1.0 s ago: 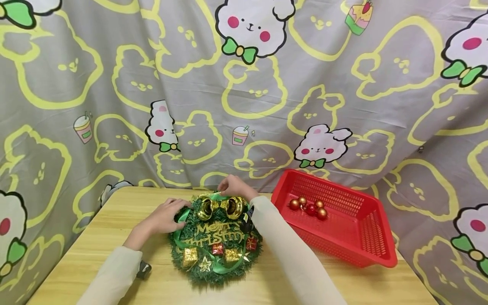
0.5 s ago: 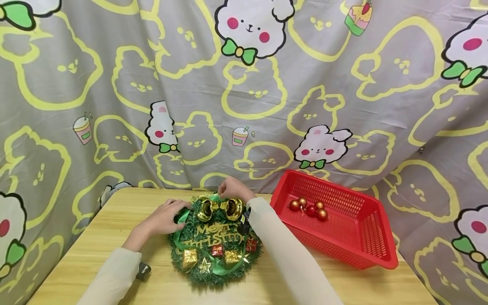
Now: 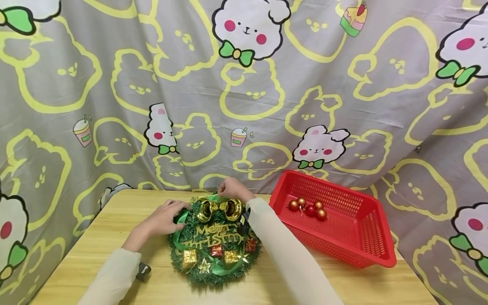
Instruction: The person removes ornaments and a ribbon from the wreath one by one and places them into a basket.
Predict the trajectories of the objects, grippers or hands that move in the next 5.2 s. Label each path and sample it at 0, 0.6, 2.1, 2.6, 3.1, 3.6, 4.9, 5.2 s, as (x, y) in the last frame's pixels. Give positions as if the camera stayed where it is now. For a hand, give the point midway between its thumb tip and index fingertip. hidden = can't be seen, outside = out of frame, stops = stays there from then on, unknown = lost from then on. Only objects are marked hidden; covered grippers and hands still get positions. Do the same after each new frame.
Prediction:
green satin ribbon: (216, 197) (213, 191) (236, 179) (253, 178) (270, 177) (287, 176) (324, 146) (341, 153)
right hand: (224, 197) (216, 189) (243, 176) (259, 174) (276, 175) (291, 173) (328, 129) (348, 128)

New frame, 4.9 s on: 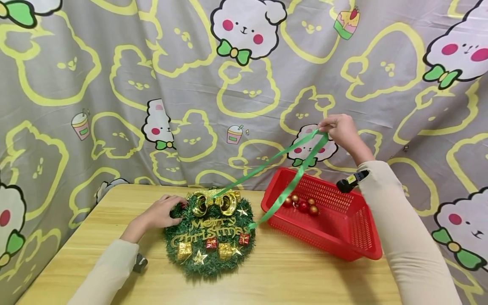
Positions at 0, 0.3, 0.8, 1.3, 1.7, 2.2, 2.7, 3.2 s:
green satin ribbon: (317, 144) (333, 151) (349, 161) (364, 175) (341, 186) (314, 192) (302, 198) (291, 207)
right hand: (321, 128) (340, 127) (360, 137) (374, 148) (346, 162) (312, 174) (293, 191) (294, 199)

